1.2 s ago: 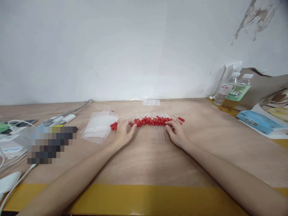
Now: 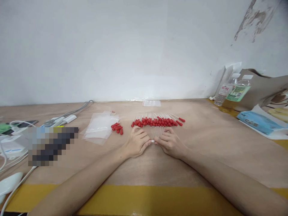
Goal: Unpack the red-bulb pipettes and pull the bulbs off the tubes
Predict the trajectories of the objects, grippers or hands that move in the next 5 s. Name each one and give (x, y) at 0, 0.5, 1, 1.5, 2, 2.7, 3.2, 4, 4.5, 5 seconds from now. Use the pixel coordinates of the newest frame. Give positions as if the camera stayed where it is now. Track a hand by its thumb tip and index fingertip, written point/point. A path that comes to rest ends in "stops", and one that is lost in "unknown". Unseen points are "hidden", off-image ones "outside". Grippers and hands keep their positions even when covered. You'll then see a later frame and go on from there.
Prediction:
clear pipette tube: (154, 142) (164, 131) (168, 129) (164, 136) hidden hidden hidden hidden hidden hidden
red rubber bulb: hidden hidden hidden hidden hidden (136, 122) (147, 136) hidden hidden (110, 121)
clear pipette tube: hidden hidden hidden hidden hidden (143, 118) (154, 136) (152, 141) (165, 127) (169, 131)
left hand: (150, 141)/(148, 144) (140, 135)/(139, 141) (110, 121)/(111, 118) (112, 119)/(112, 119) (141, 124)/(141, 122) (140, 121)/(139, 123) (146, 138)/(145, 136) (150, 141)/(147, 146) (134, 130)/(133, 137) (114, 122)/(113, 117)
right hand: (157, 141)/(154, 141) (167, 134)/(161, 133) (172, 132)/(168, 132) (168, 134)/(168, 138) (169, 130)/(164, 131) (167, 127)/(168, 118) (157, 137)/(152, 134) (159, 141)/(152, 141) (168, 131)/(163, 127) (173, 133)/(169, 132)

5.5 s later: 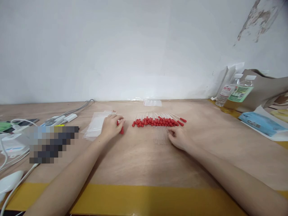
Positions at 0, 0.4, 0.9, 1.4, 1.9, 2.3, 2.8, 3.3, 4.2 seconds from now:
red rubber bulb: (134, 124) (135, 123) (146, 130) (151, 136) (139, 129) (130, 124) (119, 118) (111, 121) hidden
clear pipette tube: hidden hidden (157, 126) (158, 136) (155, 140) (155, 141) (168, 125) (167, 133) hidden
left hand: (124, 120)/(124, 120) (134, 124)/(131, 126) (143, 132)/(143, 130) (149, 139)/(150, 134) (152, 140)/(150, 141) (150, 142)/(148, 145) (118, 118)/(120, 123) (116, 120)/(114, 120) (138, 121)/(134, 121)
right hand: (172, 134)/(172, 138) (170, 129)/(169, 132) (165, 133)/(164, 120) (160, 137)/(156, 136) (160, 140)/(156, 141) (162, 142)/(156, 141) (174, 126)/(169, 124) (171, 133)/(169, 136) (168, 133)/(170, 138)

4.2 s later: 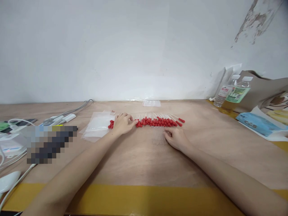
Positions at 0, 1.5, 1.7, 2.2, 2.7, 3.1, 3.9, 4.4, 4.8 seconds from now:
red rubber bulb: (135, 122) (148, 137) (147, 138) (133, 128) (119, 118) (108, 119) hidden hidden hidden
clear pipette tube: hidden (155, 138) (153, 139) (152, 144) (167, 127) (167, 133) hidden hidden hidden
left hand: (137, 121)/(132, 122) (146, 139)/(145, 139) (150, 142)/(151, 135) (149, 143)/(147, 146) (119, 119)/(122, 123) (112, 119)/(111, 117) (128, 121)/(127, 121) (137, 120)/(133, 124) (137, 126)/(133, 127)
right hand: (166, 133)/(168, 138) (157, 138)/(154, 134) (154, 140)/(151, 138) (155, 145)/(156, 146) (171, 130)/(168, 130) (170, 134)/(167, 131) (167, 128)/(168, 134) (168, 127)/(168, 133) (168, 126)/(171, 116)

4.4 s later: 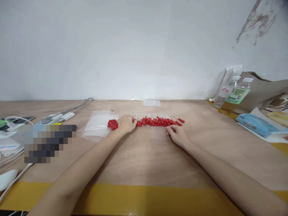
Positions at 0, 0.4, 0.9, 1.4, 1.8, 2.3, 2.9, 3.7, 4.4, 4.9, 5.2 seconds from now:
red rubber bulb: (135, 121) (135, 123) (147, 137) (130, 128) (118, 123) (106, 117) (109, 121) hidden hidden hidden hidden
clear pipette tube: hidden hidden (155, 137) (151, 140) (155, 139) (168, 129) (166, 135) hidden hidden hidden hidden
red rubber bulb: hidden hidden hidden hidden hidden hidden (134, 122) (139, 128) (144, 135) (146, 139) (138, 134)
clear pipette tube: hidden hidden hidden hidden hidden hidden hidden hidden (154, 134) (151, 139) (150, 141)
left hand: (136, 120)/(133, 123) (137, 126)/(133, 126) (145, 138)/(142, 135) (147, 140)/(146, 141) (140, 137)/(138, 143) (106, 119)/(109, 115) (114, 120)/(113, 116) (135, 120)/(131, 122) (143, 136)/(141, 136) (147, 139)/(145, 139) (147, 141)/(143, 143)
right hand: (168, 127)/(167, 133) (168, 126)/(171, 116) (157, 136)/(154, 133) (153, 141)/(153, 142) (162, 138)/(158, 139) (173, 132)/(170, 130) (170, 134)/(167, 135) (171, 130)/(166, 129) (156, 139)/(154, 131) (152, 139)/(154, 143) (153, 143)/(153, 143)

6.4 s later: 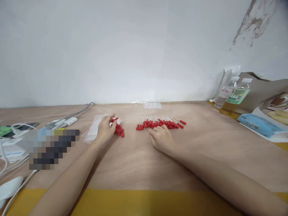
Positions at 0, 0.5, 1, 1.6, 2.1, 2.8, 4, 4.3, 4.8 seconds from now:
red rubber bulb: (115, 119) (115, 126) hidden hidden hidden hidden hidden hidden hidden
red rubber bulb: hidden (138, 127) (137, 126) (138, 128) (147, 136) (150, 140) (125, 122) (128, 125) hidden
clear pipette tube: hidden hidden hidden (144, 123) (154, 136) (154, 141) (154, 130) (147, 135) hidden
left hand: (115, 121)/(116, 116) (121, 125)/(119, 125) (139, 126)/(135, 128) (139, 130)/(138, 131) (146, 139)/(148, 133) (150, 140)/(151, 139) (127, 122)/(127, 118) (130, 126)/(128, 128) (139, 128)/(136, 128)
right hand: (151, 134)/(149, 134) (141, 143)/(148, 140) (153, 141)/(154, 140) (157, 136)/(155, 125) (157, 138)/(151, 134) (157, 141)/(152, 138) (157, 132)/(154, 131) (147, 135)/(146, 135) (138, 146)/(145, 139)

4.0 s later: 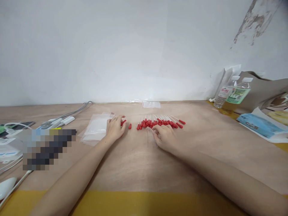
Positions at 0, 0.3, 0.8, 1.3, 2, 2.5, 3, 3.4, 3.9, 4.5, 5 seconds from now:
clear pipette tube: (152, 130) (145, 134) hidden hidden hidden hidden hidden hidden hidden hidden hidden
red rubber bulb: hidden hidden hidden (133, 124) (145, 138) (149, 140) (135, 129) (125, 121) (116, 122) hidden hidden
clear pipette tube: hidden hidden hidden (139, 119) (153, 139) (152, 142) (151, 144) (153, 129) (142, 133) hidden hidden
left hand: (125, 122)/(125, 118) (128, 125)/(125, 128) (137, 128)/(134, 127) (133, 124)/(132, 126) (145, 141)/(148, 132) (150, 141)/(150, 141) (147, 141)/(150, 142) (125, 122)/(127, 126) (119, 123)/(118, 122) (124, 122)/(124, 123) (141, 122)/(141, 121)
right hand: (155, 132)/(152, 131) (145, 135)/(144, 135) (136, 146)/(143, 139) (150, 136)/(150, 130) (154, 140)/(150, 137) (154, 142)/(150, 140) (160, 144)/(152, 142) (161, 133)/(154, 128) (144, 135)/(142, 135) (134, 144)/(142, 139) (156, 134)/(157, 136)

